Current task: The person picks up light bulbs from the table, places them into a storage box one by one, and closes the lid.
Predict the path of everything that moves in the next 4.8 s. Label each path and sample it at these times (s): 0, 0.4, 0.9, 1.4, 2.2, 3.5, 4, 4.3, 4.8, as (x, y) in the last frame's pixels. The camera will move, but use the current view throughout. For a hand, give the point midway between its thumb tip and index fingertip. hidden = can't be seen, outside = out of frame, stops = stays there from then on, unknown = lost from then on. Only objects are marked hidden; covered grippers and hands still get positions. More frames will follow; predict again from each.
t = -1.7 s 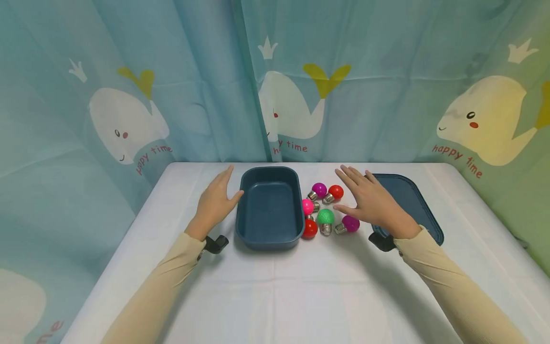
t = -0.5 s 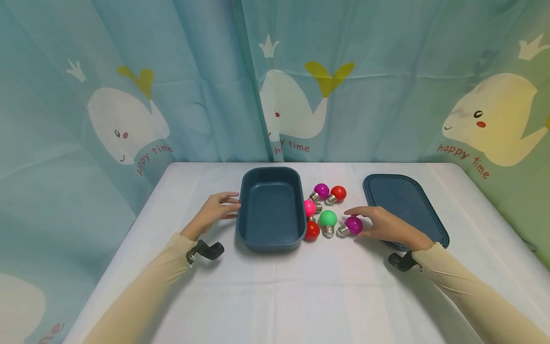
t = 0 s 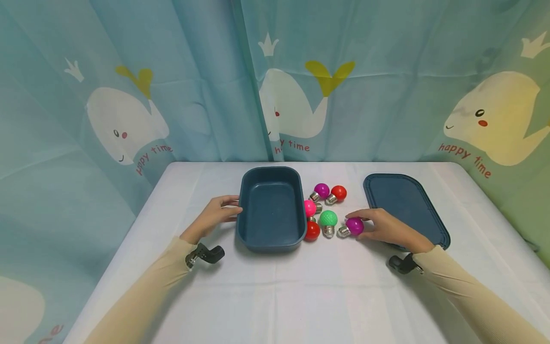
purple light bulb: (353, 226) (356, 225) (365, 209) (360, 186) (318, 167) (268, 175) (262, 182) (261, 186) (260, 188)
right hand: (353, 230) (356, 227) (366, 211) (360, 190) (318, 170) (267, 178) (260, 184) (259, 187) (258, 189)

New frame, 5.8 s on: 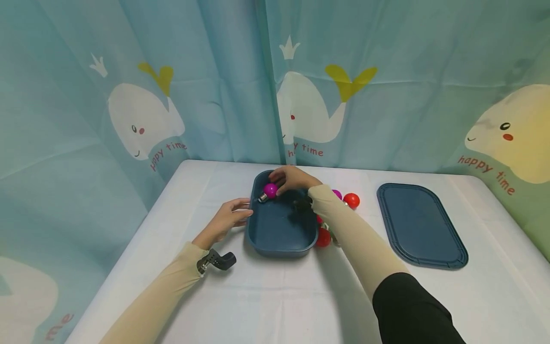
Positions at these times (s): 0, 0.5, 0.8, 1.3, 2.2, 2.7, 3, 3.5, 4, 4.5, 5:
green light bulb: (340, 230) (340, 230) (340, 230) (340, 230) (340, 230) (340, 230) (342, 227) (341, 227) (349, 218) (350, 198) (328, 183)
right hand: (272, 187) (278, 176) (291, 179) (328, 205) (344, 222) (343, 225) (343, 226) (343, 227) (349, 218) (351, 198) (329, 182)

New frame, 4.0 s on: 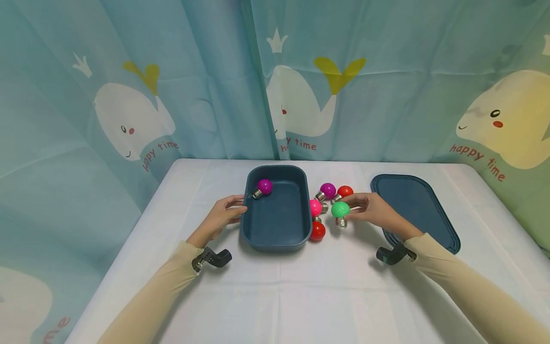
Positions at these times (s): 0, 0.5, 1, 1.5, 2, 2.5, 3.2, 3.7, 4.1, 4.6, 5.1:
green light bulb: (340, 211) (341, 192) (318, 177) (287, 177) (268, 184) (257, 196) (259, 204) stops
right hand: (342, 211) (343, 191) (321, 176) (288, 175) (268, 182) (258, 195) (259, 203) (259, 202) (264, 194) (276, 186) (298, 189)

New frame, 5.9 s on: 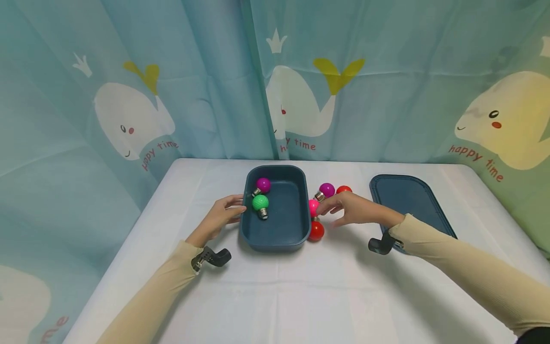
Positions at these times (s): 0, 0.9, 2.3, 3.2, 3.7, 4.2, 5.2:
red light bulb: (316, 230) (316, 229) (323, 237) (322, 239) (325, 229) (334, 210) (294, 184)
right hand: (324, 220) (318, 225) (326, 234) (328, 234) (332, 227) (339, 206) (298, 180)

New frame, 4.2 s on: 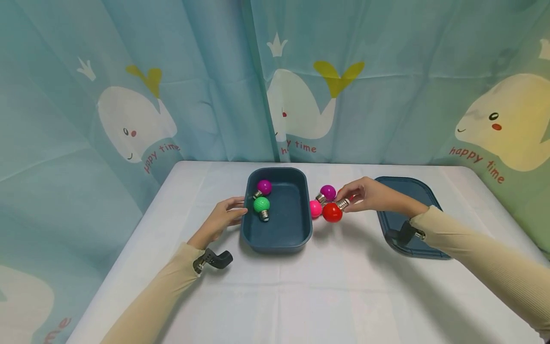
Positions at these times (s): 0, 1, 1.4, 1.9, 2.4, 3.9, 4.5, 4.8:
red light bulb: (334, 211) (295, 185) (280, 187) (272, 193) stops
right hand: (340, 208) (299, 181) (284, 182) (275, 188) (275, 192) (284, 178) (310, 186) (323, 197)

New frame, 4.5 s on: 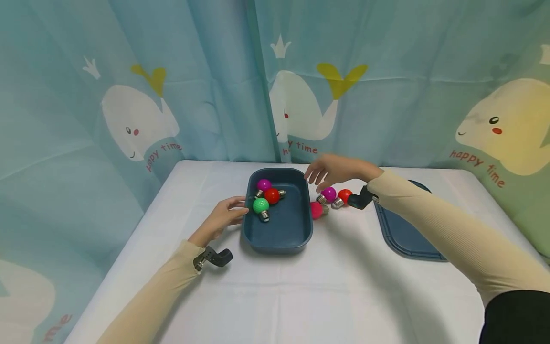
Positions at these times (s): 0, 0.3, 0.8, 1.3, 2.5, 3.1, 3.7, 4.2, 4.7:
pink light bulb: (317, 209) (317, 209) (317, 209) (318, 209) (319, 216) (325, 213) (328, 193) (305, 189) (279, 205)
right hand: (311, 186) (324, 198) (333, 204) (327, 209) (324, 218) (332, 210) (334, 190) (311, 186) (282, 201)

